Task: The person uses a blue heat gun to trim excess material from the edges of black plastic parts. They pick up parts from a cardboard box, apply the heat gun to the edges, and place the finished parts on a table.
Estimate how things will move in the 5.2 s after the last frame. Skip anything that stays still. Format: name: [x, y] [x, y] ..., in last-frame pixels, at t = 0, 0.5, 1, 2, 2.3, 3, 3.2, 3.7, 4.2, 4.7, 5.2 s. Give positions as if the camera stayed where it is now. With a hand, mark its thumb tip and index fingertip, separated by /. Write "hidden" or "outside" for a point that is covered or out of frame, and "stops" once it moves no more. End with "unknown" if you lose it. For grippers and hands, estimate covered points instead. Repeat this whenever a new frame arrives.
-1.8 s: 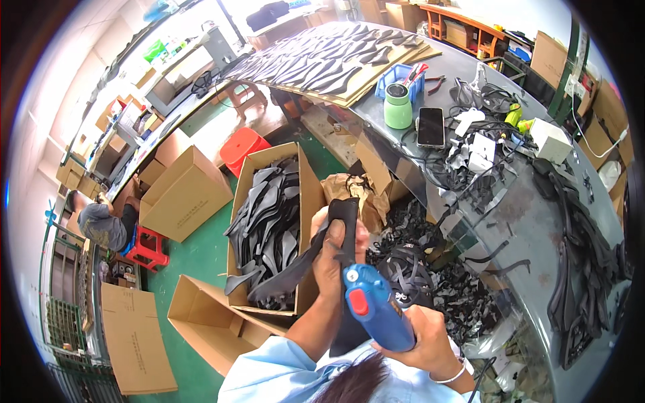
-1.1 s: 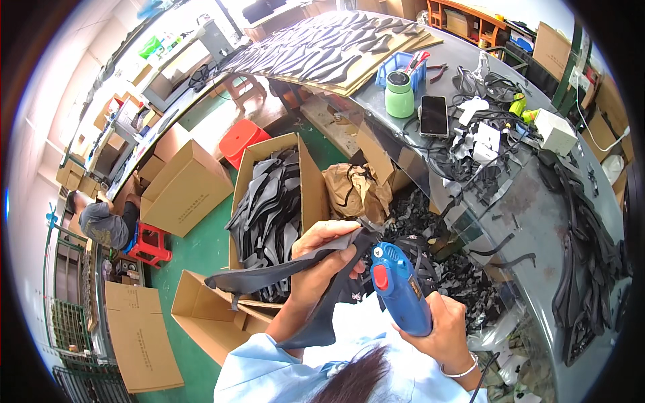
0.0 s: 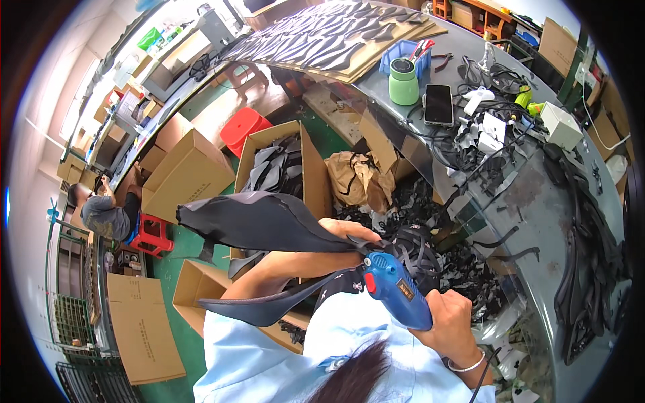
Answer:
blue electric trimming tool: [396, 289] [397, 277] [399, 277] [402, 278] [397, 284] [464, 223] [473, 217] [435, 247] [408, 269] [415, 273] [408, 278]
black saddle cover: [277, 247] [302, 235] [315, 245] [325, 254] [340, 258] [401, 299] [382, 289] [333, 226] [312, 226] [301, 208] [290, 208]
left hand: [357, 262]/[375, 243] [347, 231]/[351, 196] [331, 219]/[316, 191] [364, 242]/[363, 212] [369, 258]/[378, 227] [407, 277]/[399, 271] [394, 266]/[398, 268] [348, 245]/[359, 216] [326, 252]/[328, 218] [309, 229]/[331, 203] [322, 241]/[341, 213]
right hand: [408, 318]/[430, 313] [402, 312]/[424, 303] [399, 313]/[425, 305] [409, 312]/[429, 304] [399, 319]/[425, 309] [431, 277]/[449, 259] [437, 270]/[451, 249] [407, 290]/[440, 281] [399, 308]/[424, 297] [421, 300]/[439, 299] [419, 302]/[437, 303]

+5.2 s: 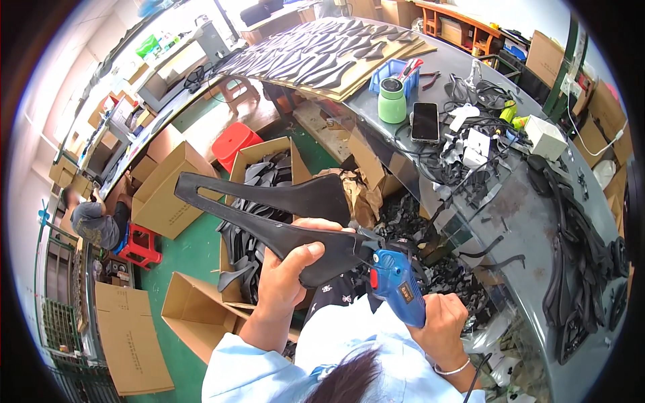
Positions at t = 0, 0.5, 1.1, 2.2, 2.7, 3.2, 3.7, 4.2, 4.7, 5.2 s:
blue electric trimming tool: [397, 287] [389, 292] [396, 278] [477, 296] [500, 319] [531, 303] [483, 245] [467, 243] [483, 238] [478, 234]
black saddle cover: [287, 220] [290, 221] [221, 322] hidden hidden hidden hidden hidden hidden hidden
black saddle cover: hidden hidden hidden [564, 289] [563, 293] [527, 242] [456, 272] [425, 278] [423, 285] [408, 263]
left hand: [318, 250]/[335, 225] [338, 257]/[347, 237] [222, 324]/[225, 323] [497, 263]/[499, 259] [545, 285]/[554, 284] [500, 253]/[494, 255] [427, 303]/[427, 304] [403, 302]/[406, 305] [390, 306]/[400, 306] [351, 241]/[393, 252]
right hand: [409, 310]/[426, 310] [400, 316]/[419, 311] [393, 313]/[414, 302] [447, 315]/[466, 313] [474, 323]/[477, 325] [497, 301]/[505, 302] [465, 274]/[488, 267] [450, 280]/[473, 266] [460, 282]/[465, 267] [444, 271]/[468, 263]

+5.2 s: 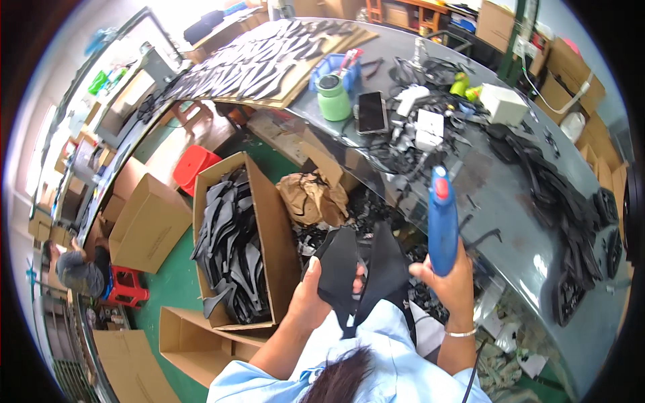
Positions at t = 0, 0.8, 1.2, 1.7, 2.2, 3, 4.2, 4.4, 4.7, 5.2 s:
blue electric trimming tool: [441, 222] [355, 295] [358, 291] [429, 222] [419, 226] [361, 291] [366, 292] [363, 291] [363, 294] [357, 297]
black saddle cover: [361, 272] [312, 239] [323, 248] [372, 294] [336, 287] [257, 295] [235, 285] [235, 284] [231, 289] [234, 292]
left hand: [305, 255]/[353, 256] [297, 308]/[312, 248] [308, 303]/[318, 253] [322, 299]/[337, 287] [336, 283]/[370, 266] [262, 303]/[272, 243] [252, 276]/[284, 241] [268, 268]/[289, 242] [276, 271]/[273, 241] [293, 268]/[284, 244]
right hand: [410, 267]/[436, 252] [350, 335]/[383, 319] [357, 329]/[389, 313] [395, 273]/[415, 248] [383, 283]/[402, 255] [360, 326]/[388, 316] [374, 323]/[397, 313] [377, 323]/[395, 312] [372, 324]/[394, 315] [365, 331]/[385, 317]

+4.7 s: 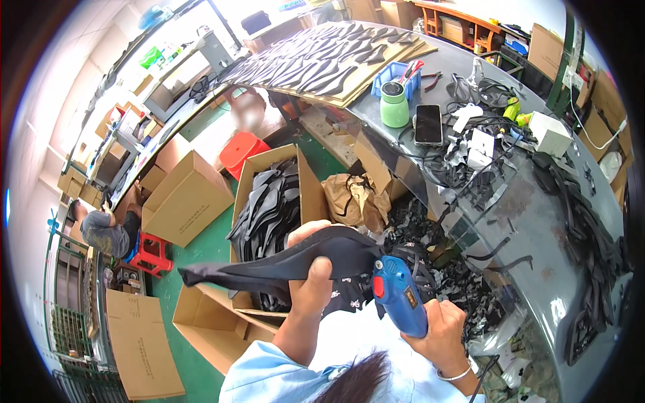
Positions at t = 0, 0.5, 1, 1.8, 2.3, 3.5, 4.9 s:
blue electric trimming tool: [400, 295] [394, 297] [394, 296] [394, 297] [399, 281] [420, 256] [398, 300]
black saddle cover: [297, 262] [296, 267] [284, 224] [342, 257] [358, 258] [322, 312] [284, 307]
left hand: [332, 256]/[331, 228] [345, 257]/[340, 234] [355, 261]/[362, 243] [388, 274]/[396, 253] [379, 280]/[397, 243] [403, 321]/[408, 309] [356, 268]/[363, 247]
right hand: [403, 326]/[426, 319] [396, 332]/[418, 320] [402, 323]/[426, 319] [392, 339]/[415, 323] [392, 324]/[412, 303] [410, 301]/[428, 281] [401, 331]/[423, 323]

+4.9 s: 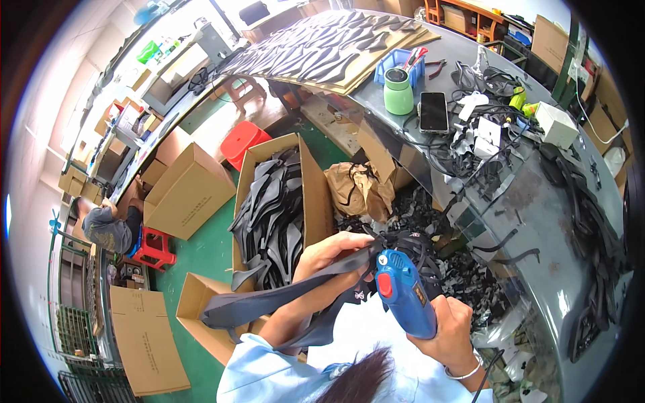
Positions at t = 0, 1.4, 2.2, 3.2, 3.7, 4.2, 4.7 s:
blue electric trimming tool: [405, 293] [393, 299] [404, 286] [400, 291] [434, 257] [469, 228] [413, 283]
black saddle cover: [287, 302] [297, 255] [330, 265] [339, 273] [366, 297] [381, 259] [309, 226]
left hand: [363, 260]/[370, 239] [376, 267]/[392, 246] [342, 241]/[326, 212] [364, 265]/[376, 230] [388, 307]/[411, 268] [391, 275]/[398, 252] [322, 243]/[335, 227]
right hand: [408, 326]/[431, 317] [404, 324]/[425, 319] [403, 323]/[423, 307] [408, 318]/[430, 318] [409, 302]/[434, 288] [427, 273]/[446, 259] [421, 313]/[437, 306]

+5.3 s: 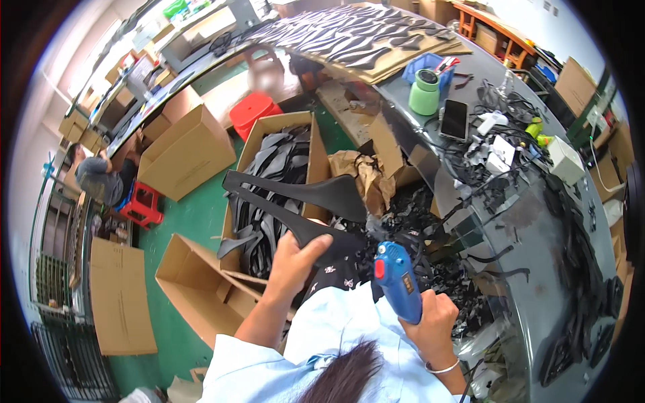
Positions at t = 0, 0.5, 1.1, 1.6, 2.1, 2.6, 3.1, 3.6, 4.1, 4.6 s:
blue electric trimming tool: [397, 281] [403, 276] [405, 271] [451, 281] [532, 309] [546, 315] [539, 314] [546, 305] [550, 280] [555, 308]
black saddle cover: [307, 212] [223, 312] hidden hidden hidden hidden hidden hidden hidden hidden
black saddle cover: hidden hidden hidden [594, 263] [594, 263] [594, 263] [595, 253] [565, 233] [560, 243] [563, 226]
bunch of black saddle covers: hidden hidden hidden [574, 240] [574, 240] [574, 240] [573, 250] [564, 231] [551, 236] [546, 261]
left hand: [323, 241]/[323, 230] [223, 313]/[227, 312] [277, 242]/[289, 241] [581, 374]/[580, 372] [613, 304]/[616, 302] [566, 235]/[570, 234] [553, 237]/[565, 239] [521, 230]/[518, 238] [525, 248]/[521, 254] [511, 224]/[509, 229]
right hand: [404, 311]/[419, 305] [402, 307]/[418, 298] [407, 307]/[422, 293] [439, 312]/[458, 305] [508, 310]/[513, 315] [528, 311]/[528, 315] [522, 310]/[523, 314] [527, 301]/[528, 306] [531, 278]/[538, 283] [553, 292]/[550, 298]

